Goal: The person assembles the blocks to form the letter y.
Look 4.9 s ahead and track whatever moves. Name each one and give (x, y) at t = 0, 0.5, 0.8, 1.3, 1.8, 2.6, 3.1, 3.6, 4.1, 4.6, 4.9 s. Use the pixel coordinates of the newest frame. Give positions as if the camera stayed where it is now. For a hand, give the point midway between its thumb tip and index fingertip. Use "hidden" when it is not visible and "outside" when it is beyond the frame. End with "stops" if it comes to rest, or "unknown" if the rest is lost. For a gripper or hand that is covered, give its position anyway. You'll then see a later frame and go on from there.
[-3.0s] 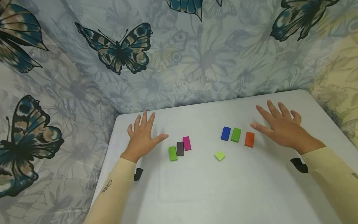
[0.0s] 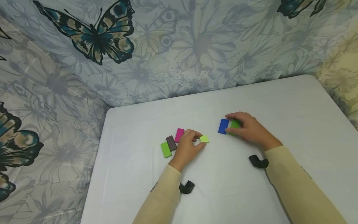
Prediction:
blue block: (223, 126) (223, 126) (223, 127) (222, 127) (219, 128) (216, 132) stops
left hand: (209, 140) (209, 141) (210, 143) (210, 144) (211, 144) (212, 144) stops
right hand: (231, 124) (229, 126) (229, 125) (229, 126) (226, 127) (223, 130) (221, 131) (222, 131) (229, 124) (243, 120) (240, 126)

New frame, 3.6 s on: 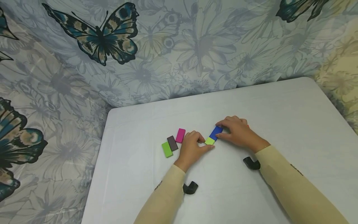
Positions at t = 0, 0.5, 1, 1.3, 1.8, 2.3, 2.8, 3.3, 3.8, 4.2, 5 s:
green rectangular block: (234, 127) (234, 127) (234, 127) (236, 129) (234, 126) (234, 123) (231, 122) (227, 121) (225, 120) stops
right hand: (222, 131) (229, 125) (243, 121) (240, 127) (238, 127) (240, 124) (237, 122) (234, 121) (232, 119) (230, 120) (226, 121)

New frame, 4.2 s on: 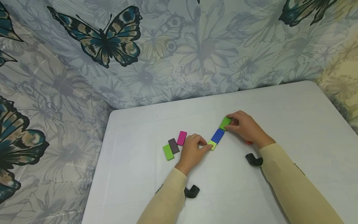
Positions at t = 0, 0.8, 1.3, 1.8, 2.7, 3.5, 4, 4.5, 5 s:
right hand: (232, 122) (228, 123) (230, 126) (230, 126) (233, 124) (240, 124) (241, 124) (237, 126) (231, 127)

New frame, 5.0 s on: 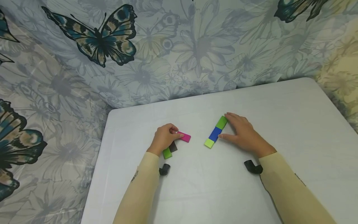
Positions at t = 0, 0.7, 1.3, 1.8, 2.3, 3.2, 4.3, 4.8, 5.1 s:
magenta block: (183, 137) (187, 135) (194, 134) (197, 136) (200, 136) stops
left hand: (185, 134) (187, 135) (195, 133) (198, 134) (201, 134) (202, 135) (180, 142) (180, 142) (180, 138)

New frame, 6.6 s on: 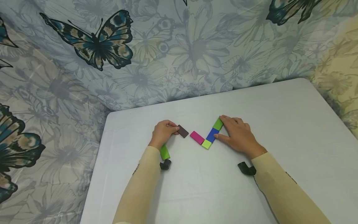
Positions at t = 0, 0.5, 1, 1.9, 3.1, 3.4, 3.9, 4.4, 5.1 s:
green rectangular block: (164, 152) (164, 152) (164, 152) (164, 152) (164, 152) (165, 152) (167, 152) (177, 152) (193, 158)
left hand: (182, 127) (185, 125) (187, 125) (187, 126) (168, 145) (167, 148) (172, 148) (181, 153) (198, 154)

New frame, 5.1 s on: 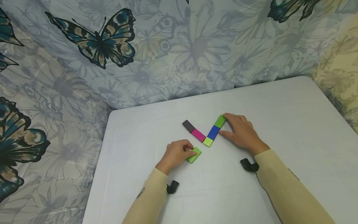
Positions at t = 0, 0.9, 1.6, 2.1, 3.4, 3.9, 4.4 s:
green rectangular block: (194, 155) (202, 152) stops
left hand: (199, 152) (206, 151) (205, 151) (201, 146) (194, 145) (206, 160) (218, 171)

